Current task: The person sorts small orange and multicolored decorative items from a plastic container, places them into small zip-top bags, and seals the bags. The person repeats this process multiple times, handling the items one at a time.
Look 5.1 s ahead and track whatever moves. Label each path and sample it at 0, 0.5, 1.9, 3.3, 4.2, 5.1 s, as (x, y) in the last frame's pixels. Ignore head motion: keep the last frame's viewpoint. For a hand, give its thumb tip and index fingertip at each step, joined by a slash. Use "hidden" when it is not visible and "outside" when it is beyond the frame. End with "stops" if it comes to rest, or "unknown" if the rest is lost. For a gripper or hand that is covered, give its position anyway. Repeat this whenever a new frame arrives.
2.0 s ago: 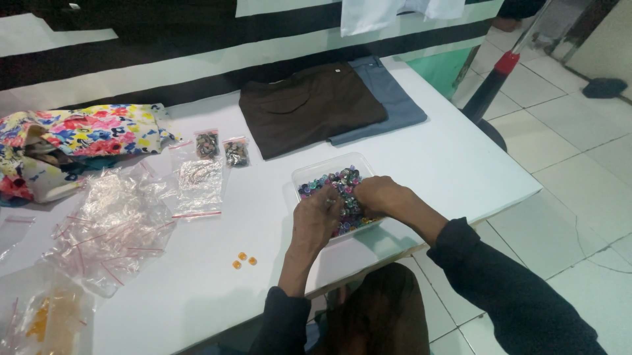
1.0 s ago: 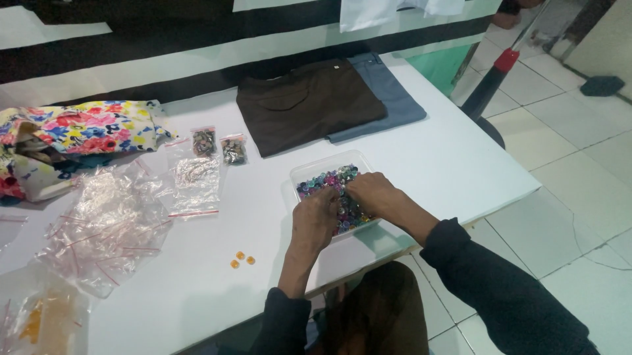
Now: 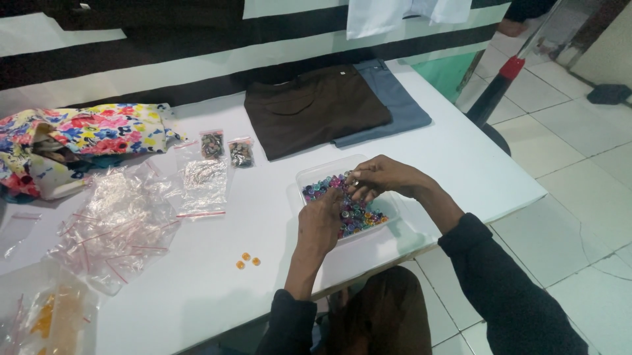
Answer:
small orange button: hidden hidden hidden hidden (331, 186) (302, 228)
left hand: (335, 206)/(341, 199) (333, 204)/(339, 195) (317, 199)/(319, 195) (320, 200)/(322, 198) (321, 201)/(321, 198) (293, 232)/(292, 230)
right hand: (352, 174)/(346, 182) (355, 195)/(356, 191) (357, 185)/(351, 185) (337, 195)/(327, 189) (333, 185)/(330, 178) (301, 231)/(298, 228)

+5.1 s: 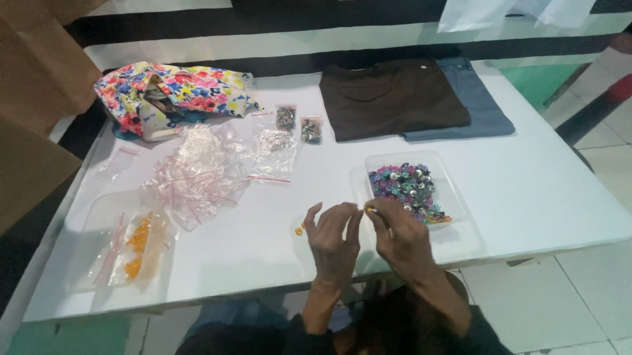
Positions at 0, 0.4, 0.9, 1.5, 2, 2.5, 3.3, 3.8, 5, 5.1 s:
small orange button: (369, 209) (340, 224) (312, 239) (310, 238) (310, 238) (311, 234) (314, 234) stops
left hand: (360, 212)/(360, 210) (303, 243)/(298, 239) (301, 246)/(293, 230) (304, 242)/(299, 226) (306, 243)/(302, 219) (303, 243)/(302, 222) (320, 234)/(317, 219) (423, 215)/(424, 214) (405, 211)/(416, 196) (407, 211)/(416, 196)
right hand: (368, 213)/(365, 208) (315, 246)/(314, 238) (314, 244)/(317, 225) (312, 239)/(312, 226) (312, 237)/(313, 225) (312, 237)/(314, 225) (391, 220)/(385, 205) (438, 212)/(432, 209) (427, 200)/(423, 197) (427, 204)/(422, 201)

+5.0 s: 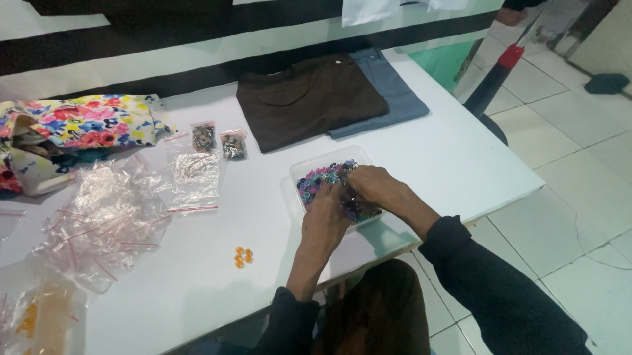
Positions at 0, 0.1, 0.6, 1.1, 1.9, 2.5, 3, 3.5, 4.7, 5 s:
left hand: (337, 213)/(345, 195) (339, 212)/(345, 195) (332, 203)/(337, 184) (342, 194)/(346, 187) (330, 182)/(331, 173) (315, 200)/(326, 177) (316, 188)/(326, 177) (323, 194)/(331, 179) (312, 197)/(323, 183) (318, 200)/(317, 180)
right hand: (360, 195)/(356, 192) (360, 199)/(356, 196) (348, 183)/(343, 187) (347, 188)/(340, 190) (354, 184)/(347, 186) (345, 180)/(341, 183) (363, 189)/(353, 192) (355, 202)/(357, 208) (344, 180)/(337, 172) (333, 192)/(326, 191)

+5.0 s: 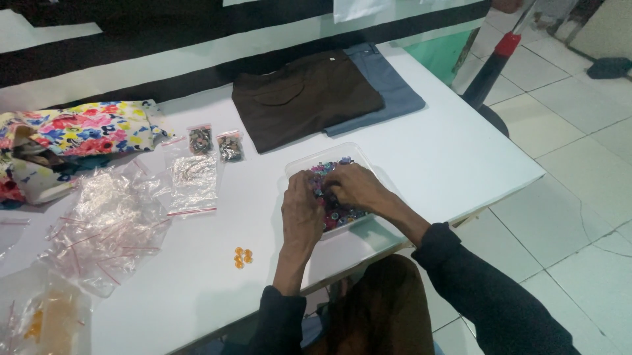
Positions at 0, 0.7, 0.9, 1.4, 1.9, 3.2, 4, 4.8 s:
few small orange buttons: hidden hidden hidden hidden hidden (339, 180) (328, 186) (244, 263)
left hand: (315, 197)/(313, 177) (321, 189)/(324, 180) (322, 188)/(325, 179) (323, 189)/(326, 179) (323, 189)/(326, 179) (338, 193)/(339, 182) (329, 195)/(327, 190) (242, 275)/(239, 262)
right hand: (329, 188)/(322, 188) (344, 194)/(342, 192) (338, 183)/(336, 181) (342, 180)/(333, 173) (348, 185)/(341, 182) (336, 177)/(336, 191) (328, 187)/(328, 190) (251, 276)/(247, 263)

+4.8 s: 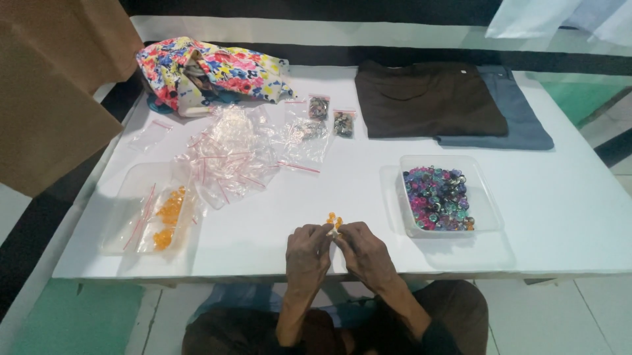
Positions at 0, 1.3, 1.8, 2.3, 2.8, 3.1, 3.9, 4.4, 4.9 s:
small clear zip-top bag with red seal: hidden hidden hidden hidden hidden (232, 193) (243, 187) (269, 205) (306, 211)
left hand: (331, 238)/(332, 225) (327, 238)/(332, 218) (323, 238)/(319, 218) (235, 213)/(210, 196) (216, 204)/(212, 193) (229, 208)/(222, 185) (228, 194)/(219, 186) (257, 208)/(265, 205) (290, 216)/(291, 213)
right hand: (338, 242)/(339, 229) (335, 235)/(333, 212) (333, 241)/(338, 210) (266, 238)/(259, 220) (235, 200)/(249, 185) (243, 204)/(235, 169) (260, 179)/(258, 180) (285, 190)/(286, 200) (316, 188)/(316, 197)

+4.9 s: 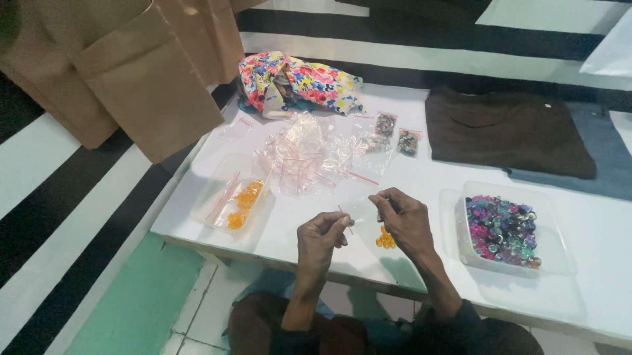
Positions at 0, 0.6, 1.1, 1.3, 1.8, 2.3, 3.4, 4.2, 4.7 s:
small clear zip-top bag with red seal: (361, 216) (363, 226) (357, 221) (348, 213) (351, 209) (357, 213) (349, 215) stops
left hand: (347, 217)/(348, 216) (351, 226)/(349, 223) (347, 224)/(343, 229) (344, 224)/(340, 222) (350, 234)/(352, 214) (354, 230)/(359, 217) (350, 227)/(353, 219) stops
right hand: (374, 197)/(373, 206) (374, 205)/(368, 211) (372, 207)/(385, 198) (351, 226)/(353, 216) (356, 230)/(352, 214) (360, 231)/(355, 216) (352, 231)/(345, 227) (348, 233)/(341, 225) (353, 230)/(347, 225)

